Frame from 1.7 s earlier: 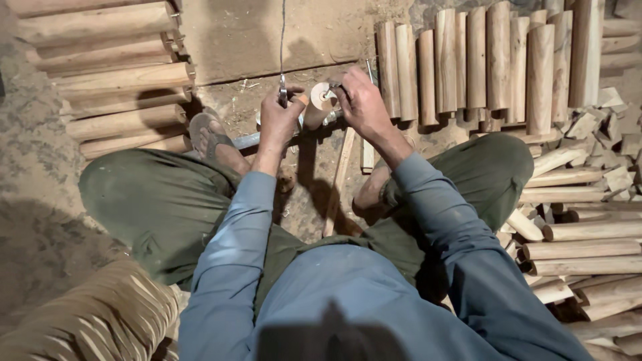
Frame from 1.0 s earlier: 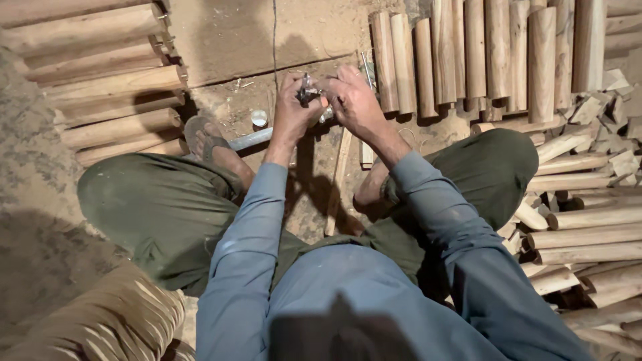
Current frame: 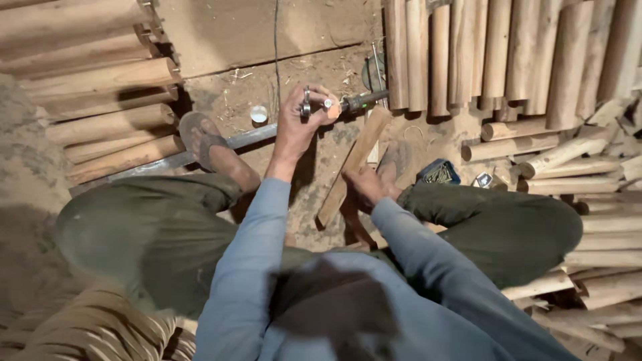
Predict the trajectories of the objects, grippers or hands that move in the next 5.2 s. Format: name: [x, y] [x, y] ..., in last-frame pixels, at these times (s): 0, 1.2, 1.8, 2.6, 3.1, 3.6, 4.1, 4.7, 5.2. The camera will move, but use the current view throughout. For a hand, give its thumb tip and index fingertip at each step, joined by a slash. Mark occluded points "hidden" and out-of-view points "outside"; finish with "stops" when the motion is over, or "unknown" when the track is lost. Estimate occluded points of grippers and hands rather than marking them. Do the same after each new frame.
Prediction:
flat wooden plank: [353, 166] [360, 134] [349, 136] [426, 156] [392, 127] [413, 160] [441, 164] [338, 137] [339, 127]
small metal bolt: [327, 103] [328, 147] [334, 151] [342, 158] stops
left hand: [326, 113]/[325, 103] [333, 109]/[330, 106] [336, 126]/[324, 94] stops
right hand: [344, 173]/[349, 175] [373, 227]/[396, 197] [371, 210]/[391, 168] [397, 222]/[442, 194] [375, 203]/[402, 171] [381, 203]/[406, 172] [389, 200]/[414, 171] [369, 193]/[383, 176] [360, 190]/[381, 169]

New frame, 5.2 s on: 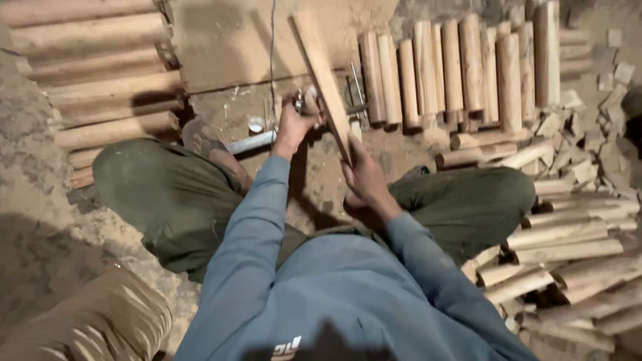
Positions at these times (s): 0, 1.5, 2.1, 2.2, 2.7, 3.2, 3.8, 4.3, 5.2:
flat wooden plank: [326, 88] [360, 141] [351, 175] [351, 175] [351, 175] [351, 175] [351, 175] [351, 175] hidden
long silver ring spanner: [300, 102] [302, 101] [330, 156] [340, 146] [358, 111] [384, 93] [386, 106] [380, 87] [350, 119]
silver spanner: [298, 104] [300, 103] [322, 143] [328, 138] [328, 123] [325, 137] [338, 132] stops
small metal bolt: [330, 92] [330, 92] [330, 92] [330, 92] [330, 92] hidden hidden hidden [320, 106]
left hand: [324, 118]/[310, 98] [321, 114]/[306, 94] [335, 125]/[334, 119] [337, 126]/[336, 119] [328, 123]/[322, 99] [329, 119]/[325, 103] [338, 123]/[327, 103] [340, 117]/[328, 104] [336, 108]/[324, 103]
right hand: [346, 160]/[361, 135] [339, 179]/[342, 177] [340, 156]/[335, 163] [346, 152]/[342, 160] [369, 97]/[362, 104] [341, 102]/[338, 98] [338, 94]/[339, 89] [335, 105]/[335, 98] [373, 129]/[361, 128]

